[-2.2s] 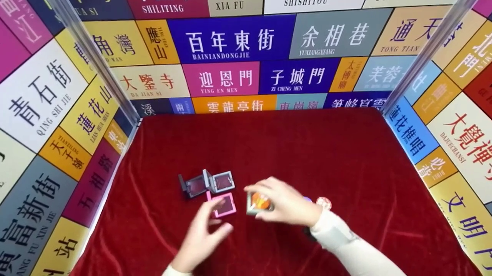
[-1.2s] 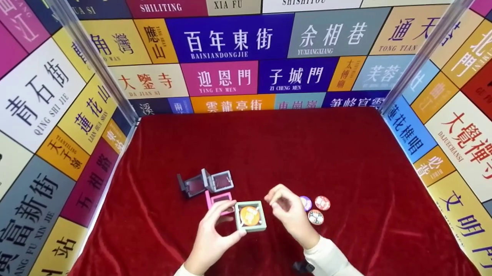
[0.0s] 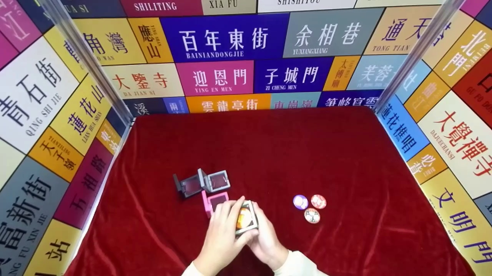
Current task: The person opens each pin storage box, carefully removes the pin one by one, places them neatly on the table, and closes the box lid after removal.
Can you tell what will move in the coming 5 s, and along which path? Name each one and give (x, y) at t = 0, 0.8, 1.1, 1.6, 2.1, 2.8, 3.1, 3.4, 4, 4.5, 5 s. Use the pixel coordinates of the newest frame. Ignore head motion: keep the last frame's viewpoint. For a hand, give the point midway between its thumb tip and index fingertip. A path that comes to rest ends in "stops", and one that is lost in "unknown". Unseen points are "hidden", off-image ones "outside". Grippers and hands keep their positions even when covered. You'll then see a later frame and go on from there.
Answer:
pale green pin box: (246, 218) (247, 216) (245, 216) (249, 214) (244, 214) (239, 214) (231, 212) (225, 212) (195, 204) (187, 206) (188, 205)
orange round pin: (242, 219) (243, 217) (244, 215) (249, 213) (247, 212) (269, 194) (305, 177) (318, 182) (317, 186) stops
left hand: (257, 211) (256, 207) (251, 207) (245, 207) (242, 206) (237, 209) (227, 205) (221, 205) (191, 196) (183, 198) (183, 197)
right hand: (251, 200) (254, 199) (253, 198) (255, 200) (246, 209) (269, 189) (305, 171) (319, 177) (320, 182) (320, 181) (316, 182)

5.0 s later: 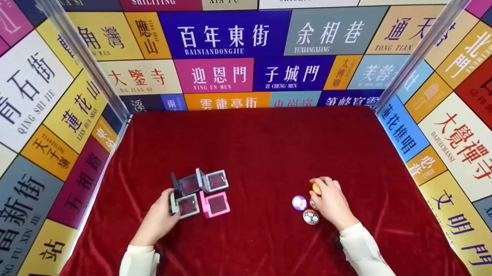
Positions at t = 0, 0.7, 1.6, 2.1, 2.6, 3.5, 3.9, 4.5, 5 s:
pale green pin box: (186, 205) (191, 211) (185, 211) hidden hidden (191, 210) (194, 209) stops
pink pin box: (216, 204) (216, 204) (216, 204) (216, 204) (216, 204) (216, 204) (216, 204) (216, 204) (207, 210)
left hand: (181, 198) (187, 204) (208, 215) (214, 189) (216, 173) (192, 205) (196, 204) (204, 204) (206, 203)
right hand: (315, 183) (310, 190) (317, 203) (310, 186) (301, 172) (315, 181) (313, 185) (249, 193) (211, 198)

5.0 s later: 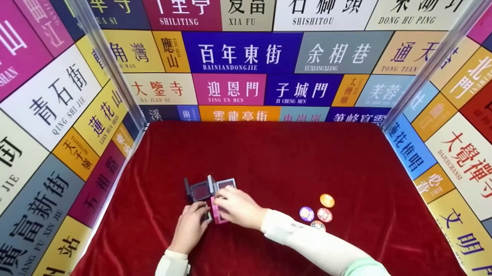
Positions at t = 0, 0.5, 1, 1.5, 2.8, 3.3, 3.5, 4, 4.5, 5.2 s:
left hand: (215, 209) (216, 210) (216, 211) (214, 209) (196, 185) (197, 185) (198, 185) (202, 185) (206, 185) (209, 187)
right hand: (221, 204) (221, 206) (223, 209) (235, 209) stops

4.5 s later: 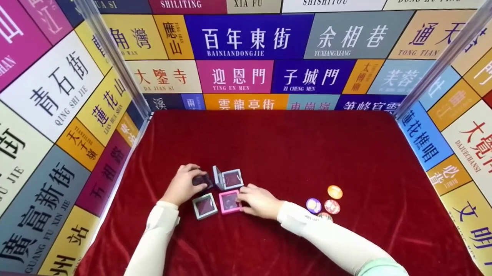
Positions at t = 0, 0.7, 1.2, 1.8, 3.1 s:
gray pin box: (230, 179) (230, 179) (230, 179) (219, 178) (229, 177)
right hand: (243, 203) (244, 202) (234, 186) (223, 176) (243, 178)

